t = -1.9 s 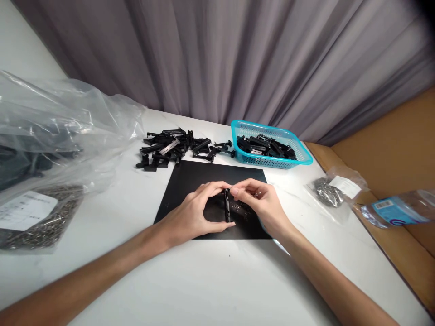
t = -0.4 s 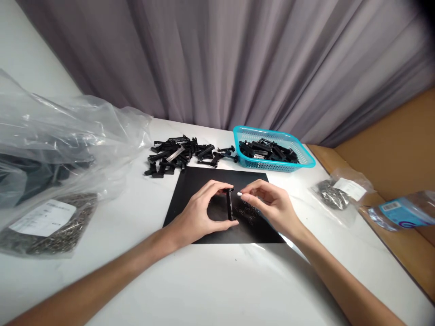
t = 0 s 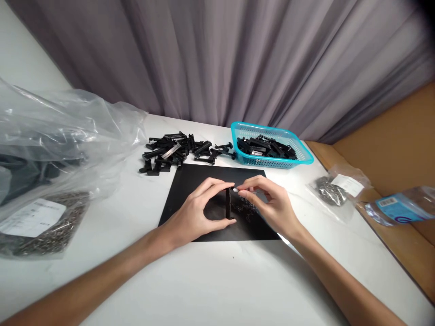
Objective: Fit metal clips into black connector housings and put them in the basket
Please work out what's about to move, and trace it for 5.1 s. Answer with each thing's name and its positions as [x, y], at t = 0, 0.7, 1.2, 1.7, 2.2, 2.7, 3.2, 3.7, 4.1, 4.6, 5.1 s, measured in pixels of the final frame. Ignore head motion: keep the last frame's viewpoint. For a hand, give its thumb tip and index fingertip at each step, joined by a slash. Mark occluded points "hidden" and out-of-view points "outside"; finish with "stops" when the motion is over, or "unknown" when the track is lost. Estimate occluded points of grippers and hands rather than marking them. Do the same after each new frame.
black connector housing: [228, 204] [226, 208] [229, 208] [214, 181] [198, 172] [196, 172] [192, 166] [197, 170] [212, 181] [217, 186] [213, 181]
white-tipped swab tool: [239, 190] [238, 194] [240, 190] [243, 186] [206, 230] [207, 226] [208, 223] [210, 231] [232, 199] [239, 185] [235, 208]
left hand: [233, 220]/[236, 187] [232, 223]/[237, 192] [233, 223]/[237, 192] [226, 191]/[217, 170] [216, 179]/[201, 163] [215, 177]/[199, 162] [211, 175]/[194, 158] [215, 178]/[200, 160] [223, 193]/[212, 165] [229, 202]/[220, 169] [225, 193]/[213, 165]
right hand: [242, 193]/[239, 192] [239, 195]/[235, 197] [239, 193]/[236, 199] [245, 190]/[235, 184] [203, 239]/[197, 215] [188, 235]/[185, 216] [210, 218]/[204, 220] [212, 228]/[212, 231] [231, 202]/[232, 207] [234, 197]/[230, 188] [230, 211]/[226, 208]

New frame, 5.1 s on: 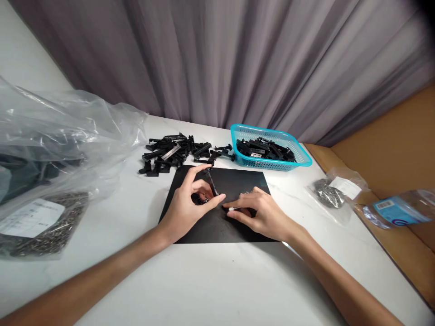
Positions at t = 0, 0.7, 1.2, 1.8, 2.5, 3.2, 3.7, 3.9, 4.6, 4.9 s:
black connector housing: [212, 182] [218, 190] [214, 187] [222, 191] [224, 195] [223, 200] [223, 206] [225, 204] [220, 199] [219, 200]
white-tipped swab tool: [234, 209] [241, 200] [237, 202] [243, 193] [236, 204] [236, 205] [234, 209] [239, 201] [233, 211] [231, 214]
left hand: [224, 195]/[212, 167] [230, 203]/[218, 174] [227, 200]/[215, 173] [232, 210]/[224, 174] [226, 208]/[229, 178] [221, 208]/[230, 181] [220, 211]/[232, 190] [229, 219]/[230, 185] [226, 212]/[226, 182] [224, 213]/[225, 182]
right hand: [229, 213]/[225, 209] [238, 198]/[230, 197] [235, 200]/[229, 200] [239, 195]/[238, 195] [228, 210]/[228, 209] [226, 216]/[231, 213] [224, 223]/[231, 216] [240, 205]/[232, 208] [239, 210]/[230, 213] [236, 213]/[226, 214]

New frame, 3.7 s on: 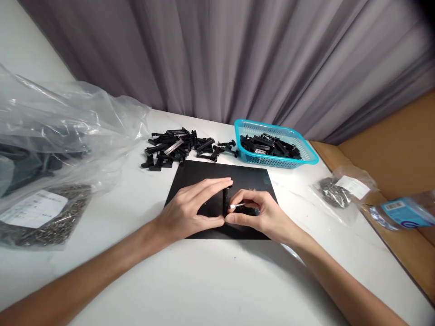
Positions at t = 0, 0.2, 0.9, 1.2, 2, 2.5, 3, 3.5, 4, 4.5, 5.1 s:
black connector housing: [225, 202] [227, 200] [222, 194] [221, 196] [224, 188] [268, 133] hidden hidden hidden hidden hidden
black connector housing: [230, 152] [230, 152] [230, 152] [230, 152] [230, 152] [230, 152] [230, 152] [218, 155] [213, 158] [218, 197] [208, 212]
white-tipped swab tool: [237, 206] [242, 197] [236, 208] [233, 210] [238, 200] [281, 138] [231, 190] [220, 180] [237, 191] [263, 205] [264, 204]
left hand: [222, 207]/[235, 185] [231, 215]/[233, 181] [229, 208]/[229, 177] [227, 209]/[228, 178] [225, 203]/[225, 171] [220, 195]/[221, 180] [214, 189]/[218, 184] [212, 186]/[214, 183] [204, 175]/[206, 170] [220, 185]/[228, 182] [221, 187]/[225, 196]
right hand: [226, 219]/[233, 212] [244, 201]/[235, 204] [242, 206]/[232, 209] [239, 209]/[229, 210] [227, 202]/[231, 209] [274, 138]/[275, 149] [223, 164]/[224, 174] [215, 161]/[215, 161] [219, 162]/[209, 156] [247, 176]/[227, 189] [257, 172]/[261, 193]

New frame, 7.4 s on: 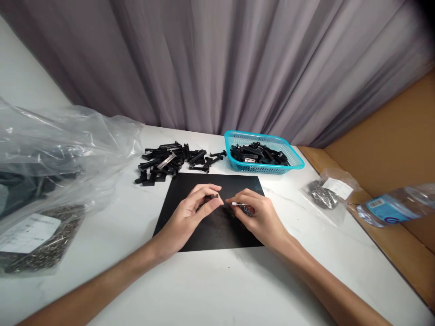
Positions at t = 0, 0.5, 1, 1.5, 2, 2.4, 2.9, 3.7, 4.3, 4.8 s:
black connector housing: [209, 198] [214, 200] [213, 202] [217, 207] [210, 212] [210, 210] [213, 209] [227, 210] [224, 215] [222, 214]
white-tipped swab tool: [238, 205] [238, 207] [238, 205] [239, 206] [239, 204] [235, 210] [238, 204] [245, 197] [243, 200] [239, 205]
left hand: [220, 198]/[221, 204] [224, 208]/[220, 186] [223, 214]/[218, 181] [228, 224]/[224, 187] [229, 222]/[218, 201] [225, 215]/[216, 204] [223, 214]/[215, 207] [229, 229]/[229, 191] [231, 236]/[227, 200] [230, 233]/[223, 197]
right hand: [236, 205]/[225, 205] [230, 208]/[228, 212] [229, 210]/[226, 207] [228, 209]/[225, 210] [228, 208]/[230, 208] [224, 213]/[226, 215] [228, 205]/[231, 208] [237, 197]/[238, 199] [237, 200]/[233, 201] [233, 206]/[228, 207]

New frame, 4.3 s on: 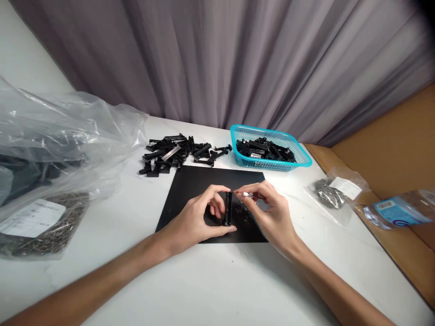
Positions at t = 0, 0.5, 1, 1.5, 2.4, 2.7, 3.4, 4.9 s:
black connector housing: [228, 208] [226, 207] [219, 200] [218, 201] [231, 204] [232, 208] [236, 214] [230, 206]
white-tipped swab tool: [249, 195] [245, 199] [236, 211] [235, 207] [245, 196] [243, 197] [255, 191] [251, 195]
left hand: [235, 230]/[232, 194] [234, 227]/[228, 191] [225, 215]/[213, 188] [226, 213]/[213, 189] [235, 214]/[234, 202] [237, 222]/[237, 199] [228, 219]/[238, 210] [234, 218]/[233, 187]
right hand: [243, 195]/[239, 195] [238, 200]/[234, 201] [226, 211]/[229, 214] [226, 207]/[231, 212] [239, 195]/[240, 198] [239, 197]/[238, 199] [247, 191]/[246, 193] [247, 195]/[239, 195]

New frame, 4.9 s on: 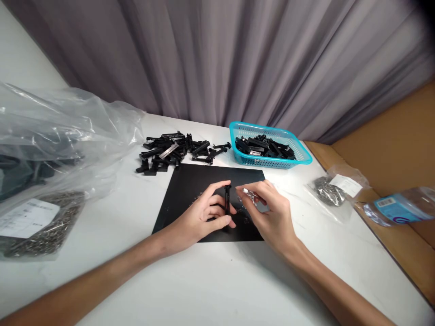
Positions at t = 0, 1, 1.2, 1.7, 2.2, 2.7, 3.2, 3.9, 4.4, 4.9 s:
black connector housing: [228, 205] [229, 208] [229, 210] [230, 212] [228, 212] [225, 213] [226, 207] [227, 210] [227, 213] [226, 216]
white-tipped swab tool: [249, 193] [245, 200] [243, 202] [242, 205] [244, 209] [242, 217] [248, 183] [236, 195] [236, 199] [235, 203]
left hand: [232, 217]/[231, 185] [233, 227]/[232, 190] [234, 229]/[233, 194] [231, 227]/[233, 194] [230, 227]/[232, 194] [229, 228]/[230, 197] [232, 224]/[228, 194] [231, 227]/[231, 197] [231, 230]/[233, 200] [231, 233]/[231, 205]
right hand: [245, 193]/[238, 194] [244, 196]/[235, 198] [244, 199]/[234, 201] [240, 200]/[232, 201] [243, 202]/[232, 202] [238, 202]/[229, 209] [250, 186]/[241, 177] [238, 196]/[234, 195] [237, 199]/[233, 202] [234, 202]/[229, 206]

